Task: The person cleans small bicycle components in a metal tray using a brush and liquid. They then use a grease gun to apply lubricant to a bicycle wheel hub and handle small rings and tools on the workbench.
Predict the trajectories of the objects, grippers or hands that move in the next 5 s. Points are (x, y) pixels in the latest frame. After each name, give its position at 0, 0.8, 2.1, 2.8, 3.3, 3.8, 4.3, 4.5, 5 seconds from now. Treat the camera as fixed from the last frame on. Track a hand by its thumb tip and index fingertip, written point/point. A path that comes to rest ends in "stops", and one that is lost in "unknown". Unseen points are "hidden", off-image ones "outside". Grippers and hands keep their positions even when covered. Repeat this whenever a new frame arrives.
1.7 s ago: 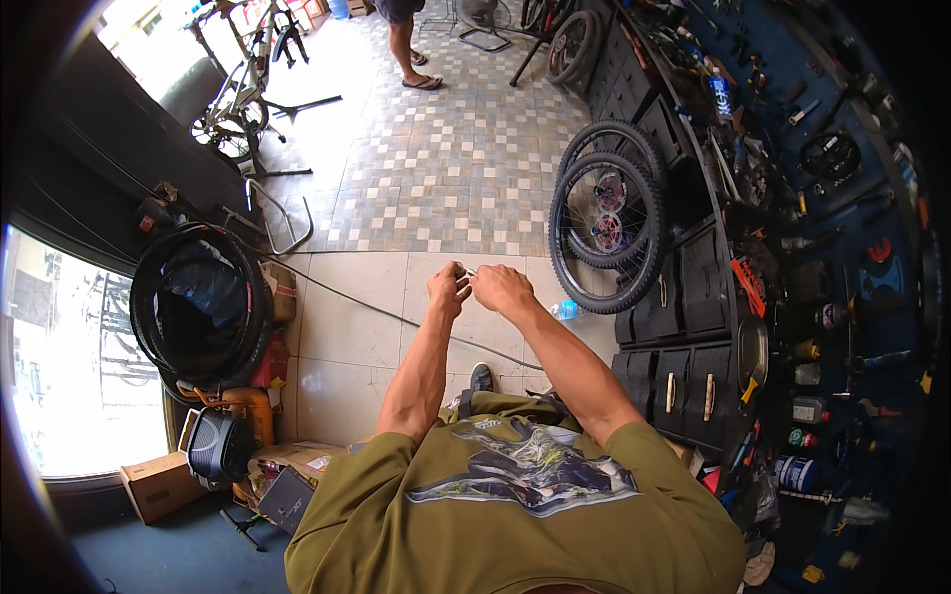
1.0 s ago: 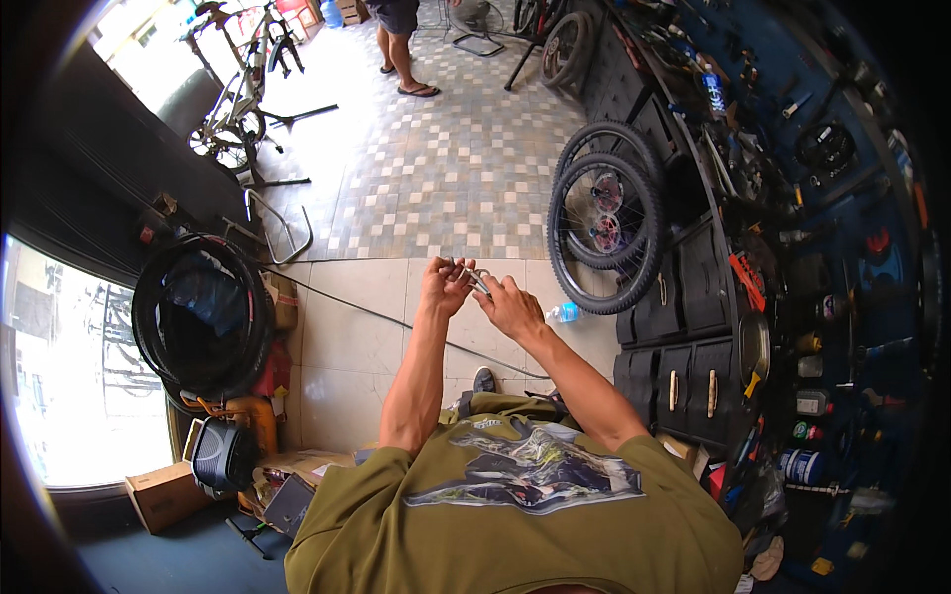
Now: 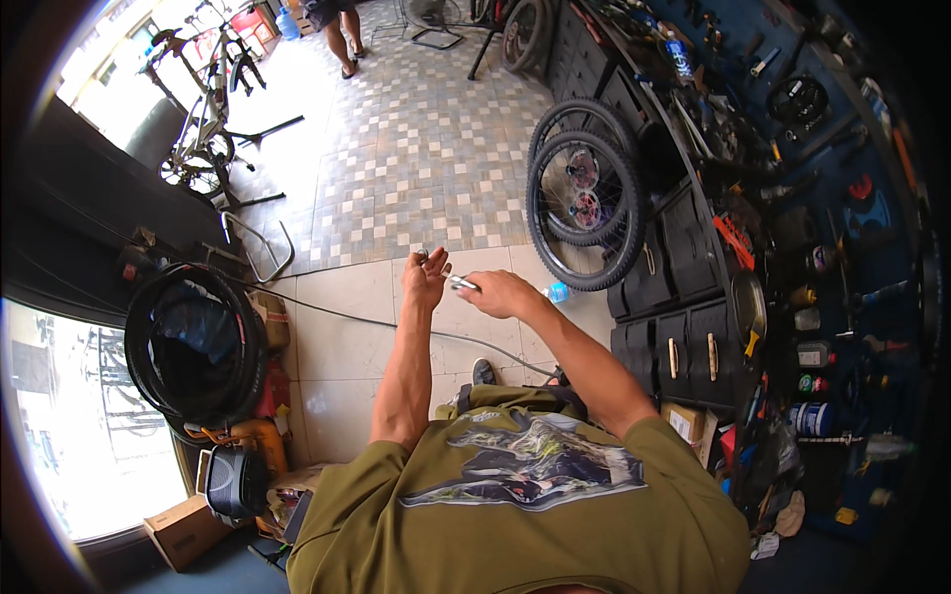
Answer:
small metal hand tool: (465, 284) (451, 270) (525, 289) (656, 293) (669, 285) (667, 270) (640, 236) (638, 238) (653, 283)
small round bearing: (421, 255) (416, 267) (493, 272) (644, 268) (654, 261) (644, 239) (617, 217) (611, 214) (628, 231)
left hand: (422, 252)/(428, 253) (415, 262)/(422, 263) (501, 268)/(507, 272) (642, 265)/(648, 273) (652, 256)/(659, 264) (639, 225)/(641, 232) (612, 206)/(613, 210) (608, 206)/(609, 211) (619, 219)/(620, 225)
right hand: (465, 288)/(473, 282) (453, 275)/(471, 280) (526, 301)/(534, 295) (657, 308)/(660, 296) (669, 300)/(671, 287) (672, 282)/(671, 277) (641, 250)/(646, 250) (642, 248)/(645, 254) (651, 290)/(652, 288)

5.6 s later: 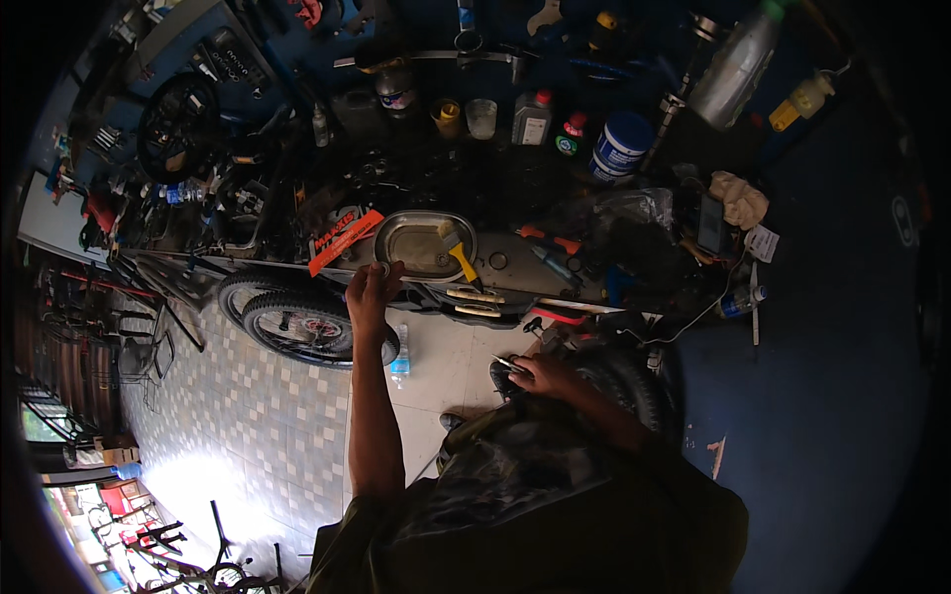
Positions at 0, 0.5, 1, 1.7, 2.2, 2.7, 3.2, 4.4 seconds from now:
small metal hand tool: (513, 365) (536, 371) (556, 374) (542, 369) (527, 357) (512, 362) (455, 395) (327, 538)
small round bearing: (382, 269) (478, 210) (492, 208) (509, 206) (509, 206) (509, 206) hidden hidden
left hand: (375, 264)/(385, 268) (488, 208)/(472, 210) (503, 210)/(503, 204) (460, 224)/(459, 210) (441, 267)/(440, 265) (392, 253)/(399, 255) (305, 405)/(315, 396) (321, 525)/(324, 521)
right hand: (509, 380)/(512, 365) (537, 382)/(539, 372) (557, 387)/(558, 374) (547, 384)/(550, 373) (528, 368)/(534, 359) (514, 377)/(517, 361) (455, 409)/(461, 394) (332, 541)/(338, 527)

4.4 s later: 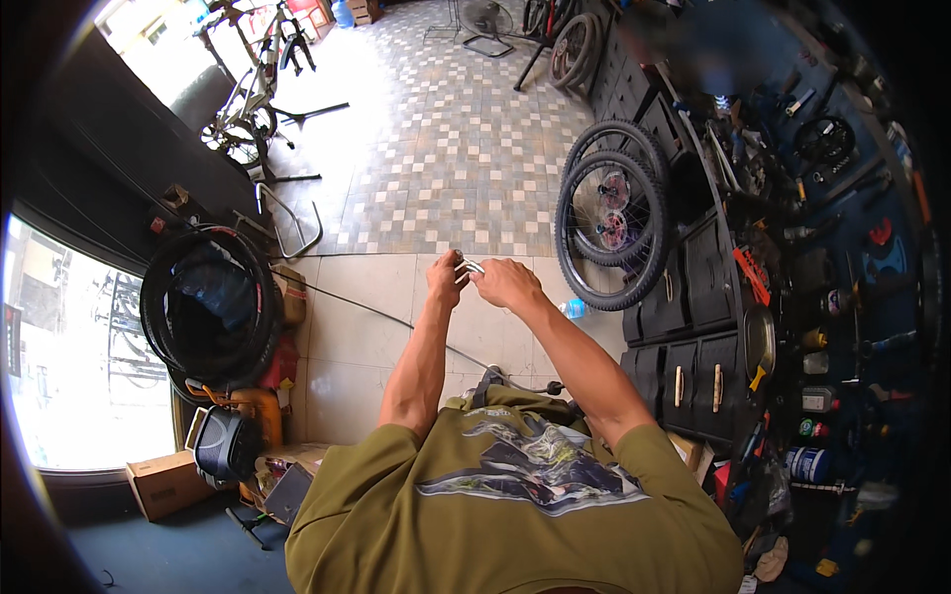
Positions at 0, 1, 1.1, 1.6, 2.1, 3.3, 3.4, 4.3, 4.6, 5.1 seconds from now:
small metal hand tool: (473, 267) (477, 272) (477, 272) (486, 275) (493, 267) (547, 294) (555, 300) (562, 313) (548, 281) (526, 250)
small round bearing: (458, 260) (464, 268) (464, 266) (465, 257) (470, 256) (494, 238) (501, 236) (519, 212) (510, 219) (504, 226)
left hand: (455, 251)/(458, 254) (462, 262)/(464, 265) (463, 260)/(465, 264) (462, 252)/(466, 254) (468, 250)/(475, 254) (493, 236)/(498, 241) (500, 233)/(505, 238) (517, 212)/(517, 216) (512, 217)/(512, 219) (503, 224)/(504, 226)
right hand: (476, 276)/(489, 281) (479, 281)/(492, 285) (480, 280)/(493, 283) (486, 289)/(493, 273) (499, 286)/(500, 264) (540, 307)/(552, 287) (548, 310)/(560, 292) (554, 319)/(566, 303) (547, 294)/(555, 278) (525, 266)/(537, 254)

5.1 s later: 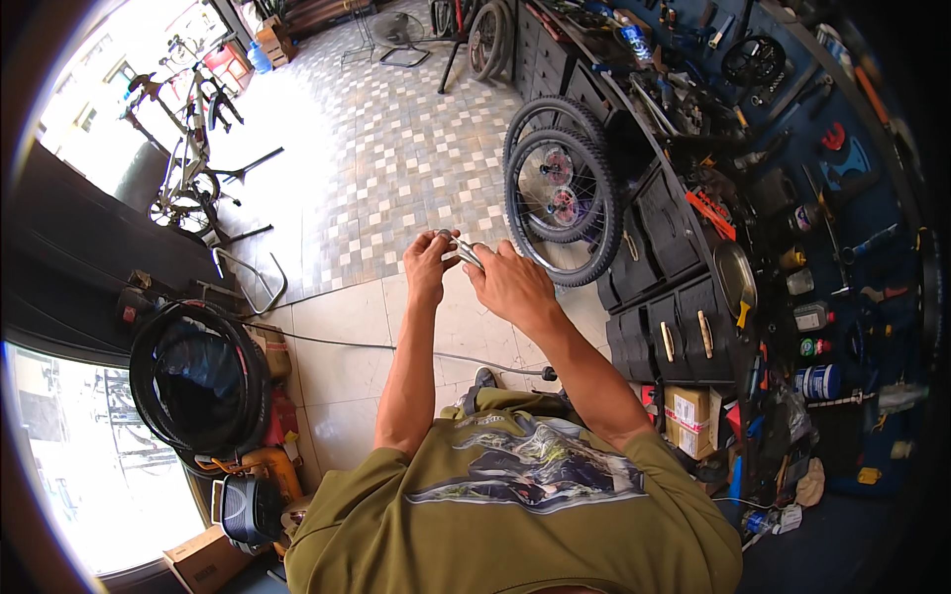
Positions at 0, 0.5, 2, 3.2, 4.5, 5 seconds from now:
small metal hand tool: (468, 254) (466, 253) (539, 295) (675, 377) hidden hidden
small round bearing: (444, 235) (444, 239) (467, 229) (684, 260) (726, 257) (756, 289)
left hand: (443, 233)/(444, 235) (442, 237)/(444, 237) (467, 230)/(467, 231) (691, 258)/(684, 264) (729, 257)/(725, 258) (763, 289)/(757, 289)
right hand: (471, 269)/(481, 254) (471, 266)/(480, 259) (533, 307)/(544, 286) (671, 374)/(674, 376) (745, 327)/(752, 325) (752, 337)/(758, 328)

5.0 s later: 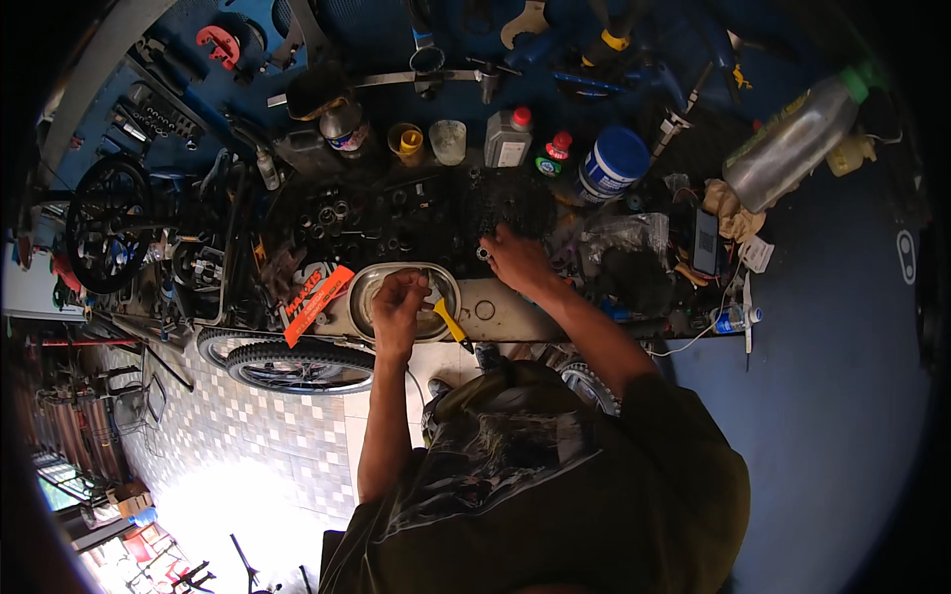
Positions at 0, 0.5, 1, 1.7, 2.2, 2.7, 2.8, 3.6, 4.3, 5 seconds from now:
small round bearing: (483, 252) (478, 257) (587, 175) (628, 167) (628, 167) hidden hidden hidden hidden hidden
small round bearing: (422, 278) (431, 274) (500, 233) (603, 147) (613, 153) hidden hidden hidden hidden hidden
left hand: (422, 280)/(422, 277) (430, 276)/(430, 268) (500, 238)/(494, 229) (594, 152)/(600, 143) (383, 257)/(391, 264) (378, 299)/(374, 314) (405, 291)/(396, 288) (418, 268)/(434, 267) (427, 263)/(429, 262) (440, 267)/(443, 258)
right hand: (495, 260)/(487, 241) (489, 265)/(475, 248) (566, 188)/(581, 170) (629, 184)/(644, 162) (553, 265)/(560, 271) (507, 295)/(511, 282) (504, 309)/(504, 290) (436, 358)/(434, 318) (433, 351)/(426, 337) (442, 352)/(436, 336)

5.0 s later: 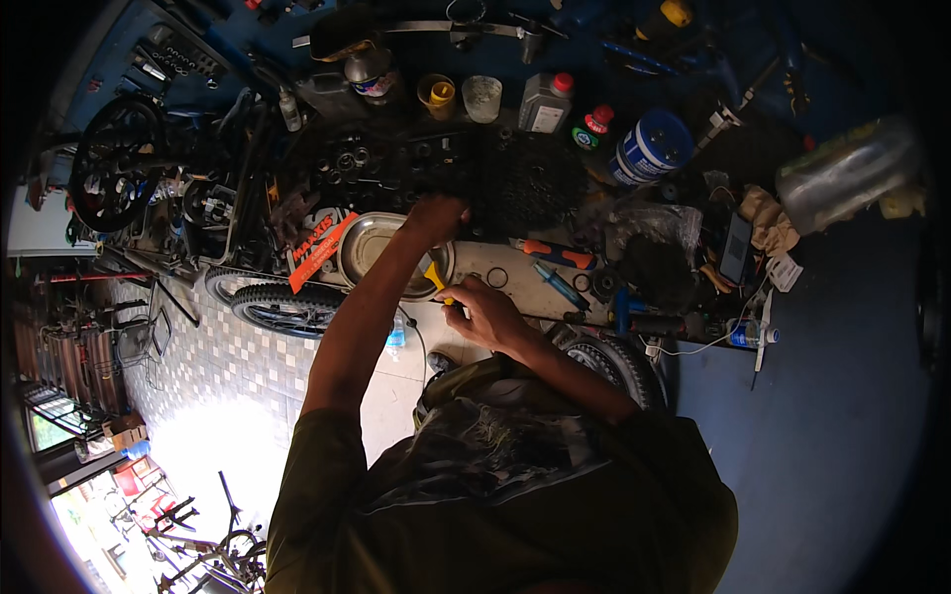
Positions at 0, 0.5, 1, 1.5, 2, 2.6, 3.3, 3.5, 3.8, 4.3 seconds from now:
thin metal ring: hidden hidden hidden hidden (504, 238) (424, 225) (420, 256) (429, 272) (425, 282) (440, 264)
left hand: (457, 226)/(462, 218) (511, 265)/(516, 252) (512, 248)/(519, 241) (505, 280)/(512, 269) (501, 242)/(503, 237) (408, 231)/(416, 221) (397, 258)/(407, 255) (410, 270)/(416, 266) (414, 277)/(418, 279) (429, 263)/(433, 259)
right hand: (447, 315)/(443, 298) (448, 330)/(440, 304) (450, 328)/(442, 303) (447, 320)/(444, 293) (444, 320)/(438, 287) (452, 321)/(442, 286) (442, 313)/(449, 257) (425, 322)/(425, 246) (425, 309)/(418, 268) (588, 242)/(589, 227)

